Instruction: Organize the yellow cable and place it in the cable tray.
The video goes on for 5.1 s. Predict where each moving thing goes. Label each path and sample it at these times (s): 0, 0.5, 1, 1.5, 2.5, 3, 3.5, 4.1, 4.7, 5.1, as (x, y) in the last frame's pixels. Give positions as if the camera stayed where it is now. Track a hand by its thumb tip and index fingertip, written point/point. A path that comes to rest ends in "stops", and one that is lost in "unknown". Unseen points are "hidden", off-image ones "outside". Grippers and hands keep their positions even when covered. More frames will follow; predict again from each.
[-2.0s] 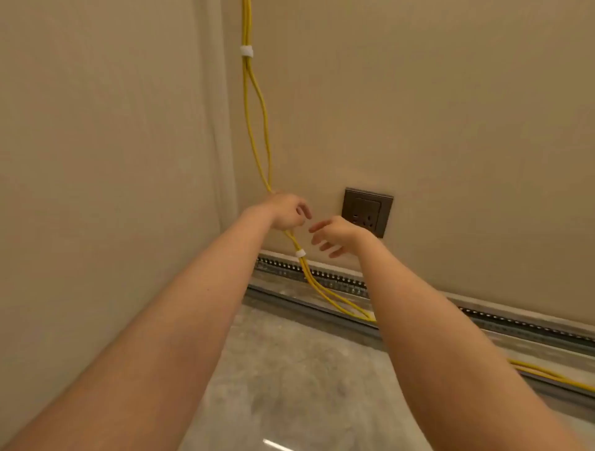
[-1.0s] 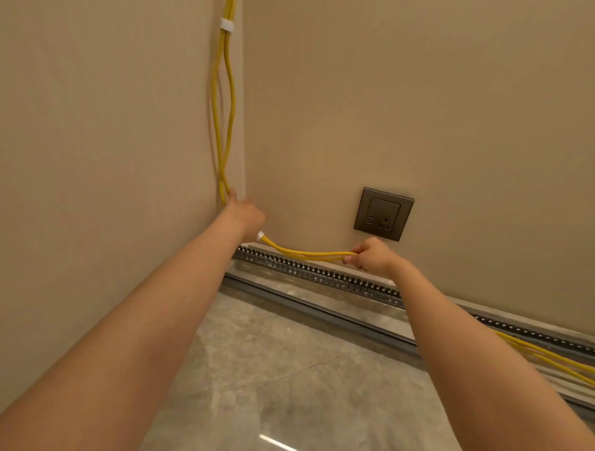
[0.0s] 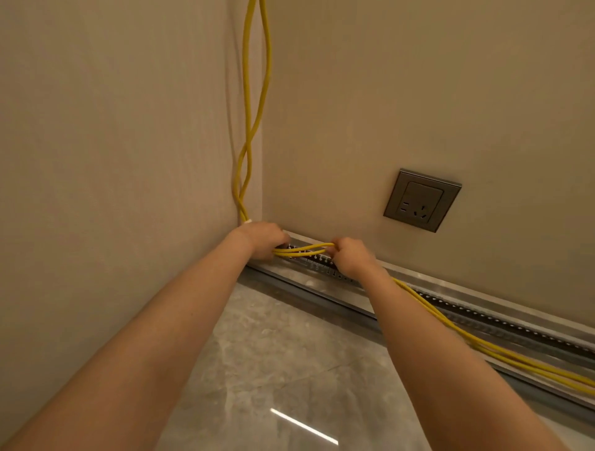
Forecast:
yellow cable bundle: (305, 251) (324, 252) (296, 258) (299, 255) (310, 265) (325, 271) (393, 294) (410, 301) (377, 289) (457, 313)
left hand: (274, 252)/(280, 248) (298, 254)/(299, 255) (264, 249)/(274, 246) (269, 242)/(276, 238) (259, 237)/(263, 240) (313, 261)/(313, 255) (316, 271)/(313, 263) (338, 287)/(335, 276) (345, 298)/(354, 275) (385, 306)/(383, 294)
right hand: (328, 246)/(330, 255) (345, 244)/(352, 262) (320, 251)/(322, 259) (323, 253)/(322, 255) (337, 277)/(327, 262) (341, 271)/(334, 268) (344, 284)/(338, 272) (363, 292)/(344, 278) (395, 308)/(390, 293) (397, 310)/(388, 306)

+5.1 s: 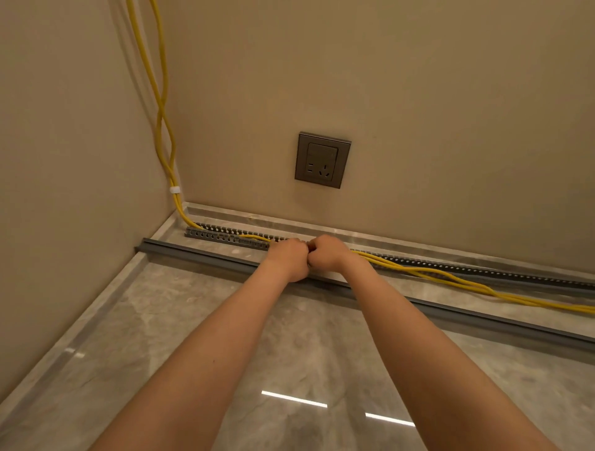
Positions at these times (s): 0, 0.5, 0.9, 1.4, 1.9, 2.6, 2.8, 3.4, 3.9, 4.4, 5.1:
yellow cable bundle: (363, 255) (337, 252) (337, 252) (399, 262) (375, 257) (437, 264) (444, 269) (428, 266) (484, 277) (469, 275) (471, 284)
gray slotted cable tray: (400, 265) (400, 265) (400, 265) (400, 265) (400, 265) (400, 265) (400, 265) (400, 265) (400, 265) (400, 265) (385, 270)
left hand: (302, 259)/(303, 250) (302, 259)/(299, 244) (301, 263)/(300, 245) (347, 268)/(343, 252) (349, 269)/(353, 246) (363, 267)/(358, 253) (382, 267)/(375, 259) (402, 271)/(404, 246) (431, 267)/(423, 260) (432, 280)/(434, 263) (438, 263)/(434, 263)
right hand: (313, 260)/(307, 259) (367, 258)/(356, 249) (357, 268)/(352, 264) (362, 278)/(347, 254) (395, 270)/(384, 255) (404, 276)/(394, 262) (397, 274)/(393, 275) (448, 277)/(439, 261) (440, 287)/(437, 284) (498, 284)/(492, 268) (508, 284)/(492, 276)

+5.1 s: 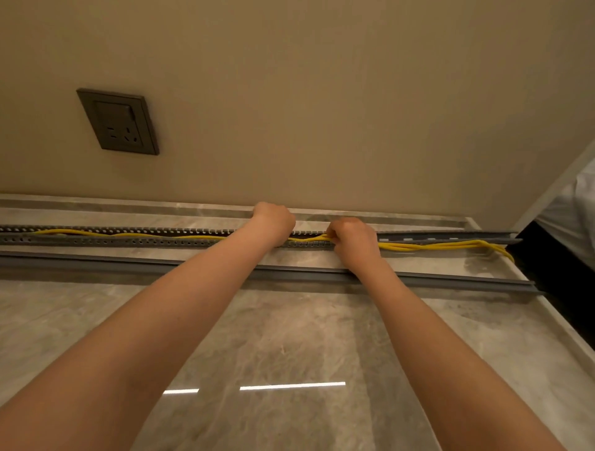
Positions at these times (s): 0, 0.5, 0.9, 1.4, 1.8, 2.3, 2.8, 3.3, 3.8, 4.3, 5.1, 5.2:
yellow cable bundle: (311, 239) (326, 237) (338, 237) (341, 236) (342, 236) (342, 236) (347, 235) (288, 240) (375, 236) (375, 238) (415, 236) (418, 237)
gray slotted cable tray: (228, 238) (241, 238) (244, 238) (245, 237) (249, 238) (246, 238) (234, 232) (236, 224) (271, 232) (281, 238) (321, 240) (322, 240)
left hand: (274, 222)/(278, 224) (310, 241)/(313, 239) (313, 239)/(312, 236) (318, 241)/(314, 237) (319, 240)/(316, 236) (316, 244)/(314, 241) (325, 239)/(324, 237) (353, 246)/(351, 238) (355, 243)/(347, 239) (354, 243)/(345, 239) (392, 242)/(385, 239) (392, 248)/(387, 246)
right hand: (341, 233)/(332, 228) (343, 237)/(331, 226) (360, 243)/(350, 232) (367, 225)/(358, 226) (364, 232)/(355, 229) (367, 231)/(360, 231) (364, 228)/(373, 222) (371, 233)/(367, 229) (402, 236)/(394, 224) (405, 235)/(394, 232) (440, 241)/(425, 223) (446, 241)/(430, 226)

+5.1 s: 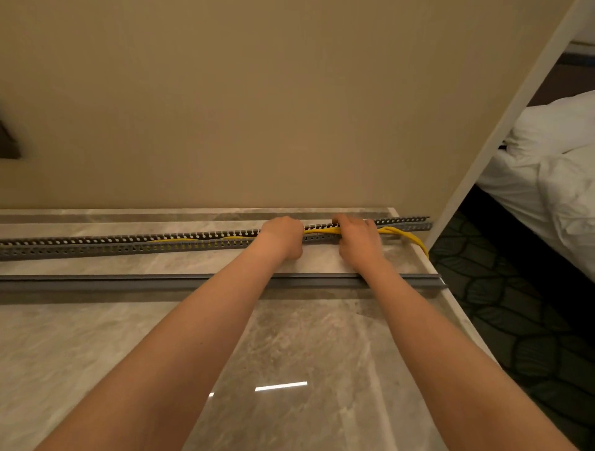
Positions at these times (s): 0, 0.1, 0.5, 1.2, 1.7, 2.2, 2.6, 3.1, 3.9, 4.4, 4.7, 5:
yellow cable bundle: (321, 231) (324, 231) (324, 229) (282, 235) (354, 225) (361, 221) (362, 224) (382, 218) (397, 219) (406, 210) (399, 210) (396, 215)
gray slotted cable tray: (163, 244) (165, 243) (165, 245) (178, 242) (187, 241) (196, 240) (204, 241) (225, 237) (262, 234) (273, 232) (265, 232) (264, 234)
left hand: (292, 239)/(290, 236) (294, 245)/(294, 243) (297, 248)/(294, 245) (326, 240)/(326, 224) (332, 244)/(329, 233) (337, 247)/(332, 241) (338, 239)/(333, 235) (362, 248)/(367, 215) (376, 224)/(371, 218) (378, 214)/(390, 198) (365, 224)/(386, 207) (370, 220)/(381, 214)
right hand: (348, 235)/(335, 216) (354, 234)/(341, 219) (355, 249)/(349, 242) (353, 221)/(342, 221) (383, 234)/(377, 217) (391, 212)/(385, 206) (389, 231)/(381, 215) (414, 229)/(413, 211) (406, 227)/(409, 226) (425, 210)/(421, 209) (440, 205)/(435, 204) (420, 212)/(415, 214)

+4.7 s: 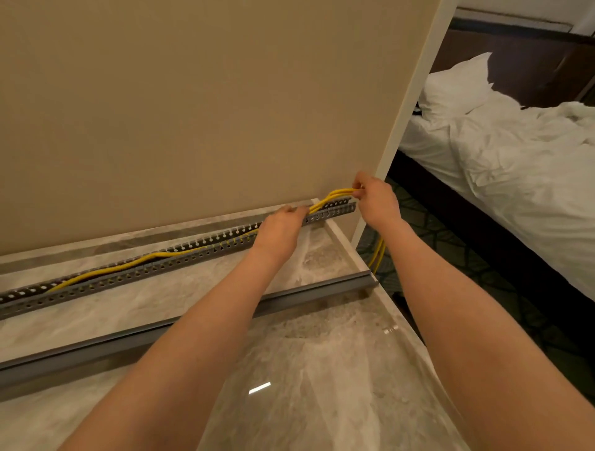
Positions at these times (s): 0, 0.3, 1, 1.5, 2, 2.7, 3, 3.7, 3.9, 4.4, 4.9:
yellow cable bundle: (321, 203) (319, 209) (238, 240) (223, 244) (228, 242) (231, 242) (229, 244) (212, 252) (156, 267) (81, 275) (117, 271)
gray slotted cable tray: (163, 260) (163, 262) (159, 265) (132, 272) (147, 268) (160, 266) (157, 266) (129, 276) outside stops
left hand: (286, 226)/(306, 202) (291, 220)/(303, 210) (299, 231)/(305, 210) (297, 246)/(308, 210) (296, 243)/(305, 210) (295, 242)/(306, 211) (295, 244)/(305, 212) (293, 249)/(307, 213) (255, 239)/(269, 214) (166, 262)/(172, 228) (105, 295)/(92, 268)
right hand: (361, 191)/(357, 189) (343, 201)/(338, 203) (331, 203)/(332, 200) (330, 222)/(329, 207) (346, 208)/(336, 196) (349, 194)/(348, 198) (339, 193)/(331, 199) (339, 206)/(334, 205) (287, 227)/(280, 217) (201, 269)/(188, 228) (144, 291)/(129, 257)

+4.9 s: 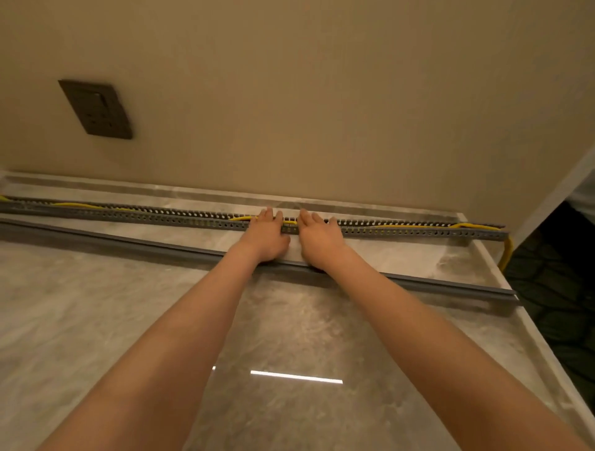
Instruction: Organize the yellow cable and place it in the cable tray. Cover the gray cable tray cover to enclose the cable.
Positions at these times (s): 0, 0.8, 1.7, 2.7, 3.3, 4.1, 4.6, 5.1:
yellow cable bundle: (289, 222) (302, 221) (308, 221) (314, 221) (308, 221) stops
long gray cable tray cover: (214, 258) (214, 258) (214, 258) (214, 258) (287, 255) (276, 246) (305, 254) (355, 216)
left hand: (284, 234)/(277, 214) (286, 230)/(284, 208) (382, 245)/(387, 221) (383, 245)/(386, 224) (425, 287)/(436, 265) (422, 268)/(414, 252) (420, 267)/(429, 245) (437, 236)/(446, 216)
right hand: (307, 240)/(301, 214) (339, 231)/(329, 217) (432, 248)/(434, 225) (451, 244)/(460, 227) (456, 250)/(454, 223) (506, 260)/(507, 258) (505, 254)/(504, 255) (519, 233)/(515, 238)

